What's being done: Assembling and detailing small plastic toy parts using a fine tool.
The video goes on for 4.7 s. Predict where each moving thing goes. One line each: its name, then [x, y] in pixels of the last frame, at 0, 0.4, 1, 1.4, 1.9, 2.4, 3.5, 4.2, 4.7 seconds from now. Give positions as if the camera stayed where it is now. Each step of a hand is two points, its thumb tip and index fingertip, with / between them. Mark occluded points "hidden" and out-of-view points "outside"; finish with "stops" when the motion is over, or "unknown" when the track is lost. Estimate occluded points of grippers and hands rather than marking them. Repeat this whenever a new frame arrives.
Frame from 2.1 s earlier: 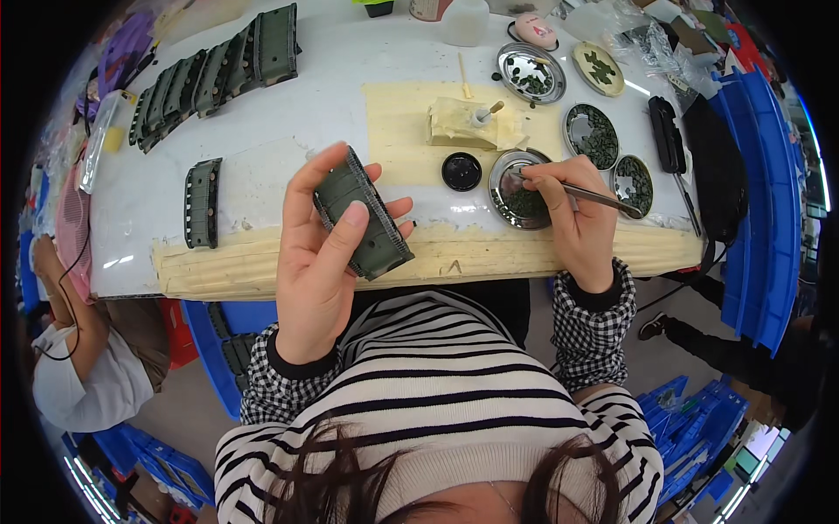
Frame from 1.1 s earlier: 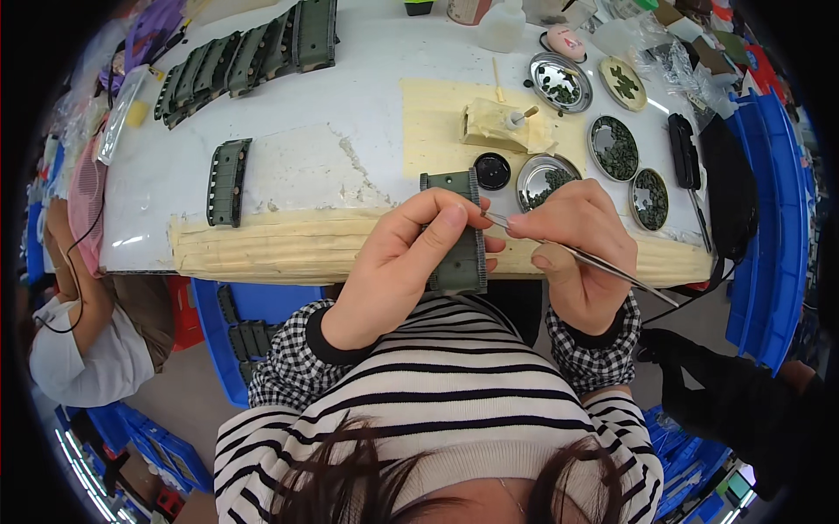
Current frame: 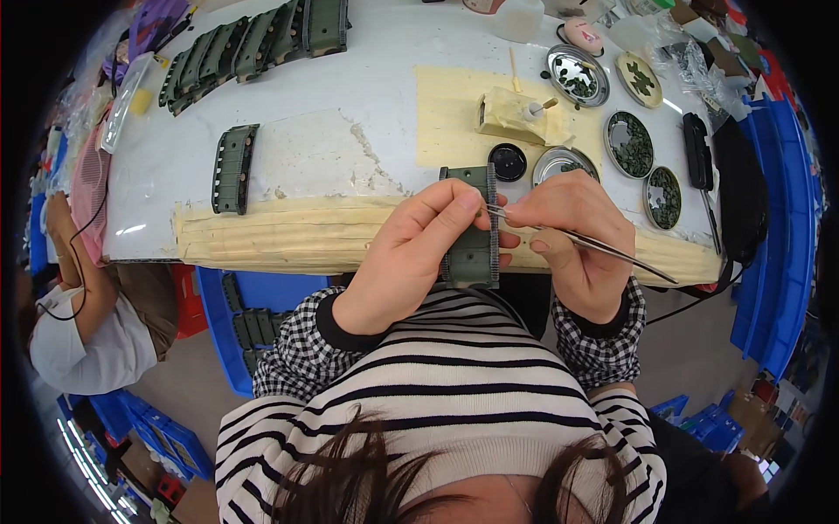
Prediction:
green toy tank hull: [469, 228] [466, 226] [457, 213] [457, 212] [456, 207] [441, 211] [463, 231] [456, 228] [453, 224]
metal tweezers: [582, 241] [584, 242] [525, 253] [526, 257] [536, 253] [601, 225] [566, 237] stops
left hand: [466, 191]/[482, 221] [468, 196]/[481, 222] [474, 207]/[472, 222] [475, 213]/[472, 224] [480, 214]/[472, 220] [445, 190]/[455, 215] [446, 196]/[467, 235] [445, 196]/[468, 226] [444, 195]/[468, 225]
right hand: [511, 254]/[520, 211] [513, 246]/[523, 212] [492, 224]/[501, 220] [495, 229]/[506, 226] [496, 224]/[511, 222] [584, 191]/[593, 181] [518, 233]/[493, 214] [514, 236]/[491, 214] [507, 236]/[488, 213]

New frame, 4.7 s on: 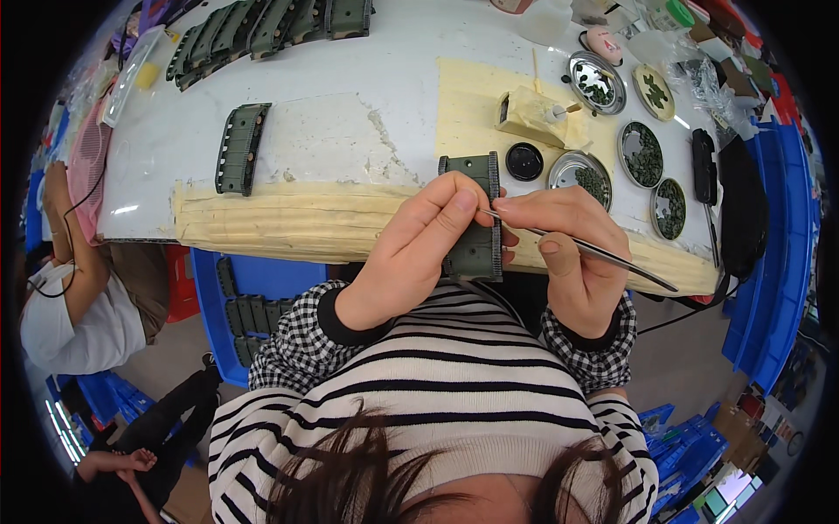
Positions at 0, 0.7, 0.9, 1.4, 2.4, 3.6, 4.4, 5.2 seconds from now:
green toy tank hull: [471, 219] [471, 214] [445, 194] [414, 187] [421, 185] [419, 186] [435, 192] [443, 188]
metal tweezers: [582, 244] [585, 237] [629, 220] [593, 196] [592, 236] [581, 254] [580, 291] [582, 292]
left hand: [465, 189]/[485, 221] [466, 190]/[492, 193] [459, 205]/[445, 124] [424, 185]/[422, 140] [424, 177]/[429, 143] [430, 180]/[426, 144] [437, 186]/[452, 148] [434, 182]/[457, 142]
right hand: [526, 234]/[510, 210] [553, 222]/[524, 204] [594, 192]/[569, 181] [550, 171]/[543, 163] [546, 218]/[520, 203] [523, 227]/[509, 210] [525, 281]/[515, 239] [519, 293]/[519, 240]

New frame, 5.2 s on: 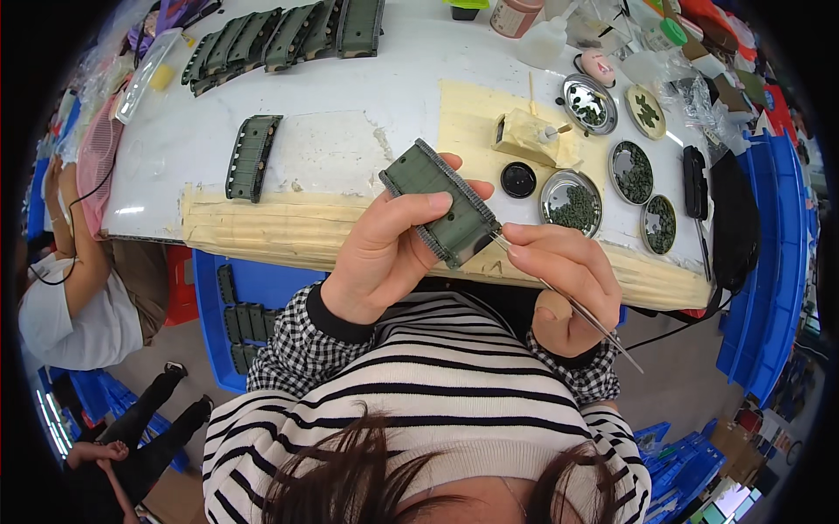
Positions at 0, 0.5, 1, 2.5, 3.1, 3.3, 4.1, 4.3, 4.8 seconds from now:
green toy tank hull: [440, 203] [441, 202] [444, 206] [445, 207] [412, 144] [415, 143] [442, 183] [452, 195] [498, 247]
metal tweezers: [569, 299] [567, 295] [573, 294] [565, 295] [589, 296] [590, 295] [607, 224] [614, 227] [587, 231]
left hand: [432, 197]/[454, 160] [437, 196]/[452, 160] [441, 196]/[459, 165] [435, 199]/[451, 158] [343, 129]/[432, 132] [348, 124]/[435, 129] [450, 193]/[439, 135] [457, 195]/[464, 167] [480, 202]/[491, 244]
right hand: [509, 301]/[510, 251] [512, 293]/[512, 252] [514, 298]/[512, 251] [518, 291]/[517, 247] [555, 296]/[541, 249] [553, 282]/[542, 246] [571, 207]/[572, 202] [580, 208]/[573, 203] [564, 221]/[520, 223]

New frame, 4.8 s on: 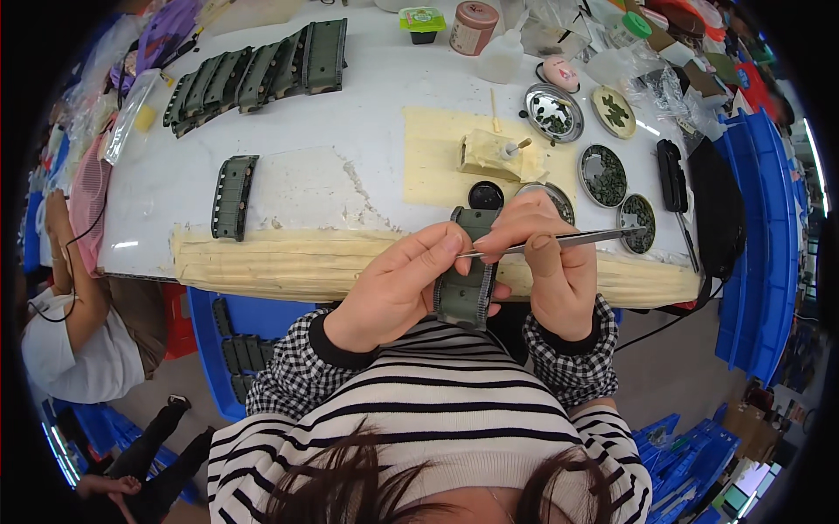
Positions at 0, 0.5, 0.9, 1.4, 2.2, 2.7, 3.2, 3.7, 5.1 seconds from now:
green toy tank hull: [467, 267] [447, 246] [445, 244] [442, 243] [388, 217] [371, 224] [388, 214] [390, 216] [401, 198]
metal tweezers: [551, 242] [512, 336] [508, 329] [511, 323] [560, 224] [546, 218] [533, 283] [525, 277] [536, 283]
left hand: [445, 226]/[460, 265] [434, 223]/[449, 252] [433, 224]/[446, 254] [432, 224]/[446, 254] [400, 227]/[400, 178] [374, 214]/[381, 185] [380, 202]/[400, 181] [385, 201]/[405, 185] [302, 177]/[422, 180]
right hand: [525, 236]/[484, 242] [456, 327]/[457, 271] [452, 326]/[454, 267] [466, 310]/[454, 267] [526, 205]/[511, 198] [508, 201]/[501, 196] [496, 270]/[469, 256] [476, 266]/[455, 248] [474, 268]/[506, 240]

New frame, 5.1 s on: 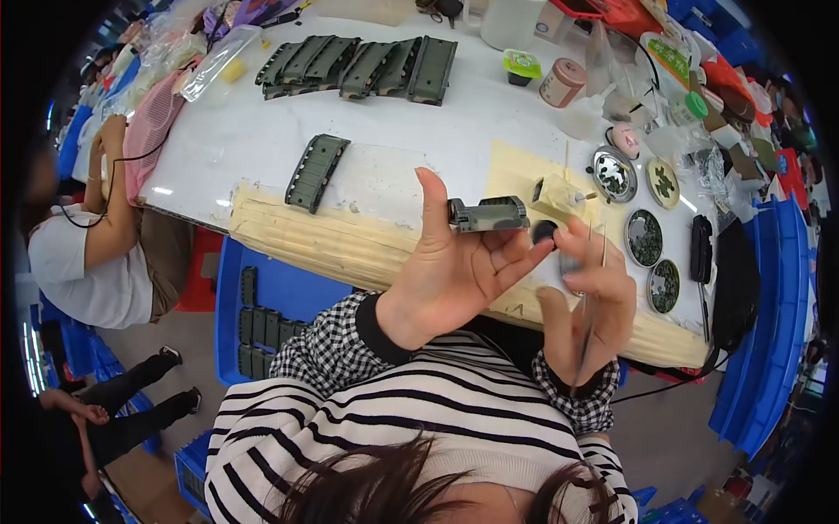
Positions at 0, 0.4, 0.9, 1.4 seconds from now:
green toy tank hull: [488, 215] [495, 226] [497, 220] [484, 322]
metal tweezers: [587, 308] [573, 261] [575, 257] [582, 312]
left hand: [403, 171]/[508, 204] [424, 187]/[546, 231] [440, 192]/[543, 255] [468, 269]/[521, 297]
right hand: [540, 286]/[571, 268] [513, 234]/[553, 233] [519, 228]/[558, 224] [516, 310]/[556, 295]

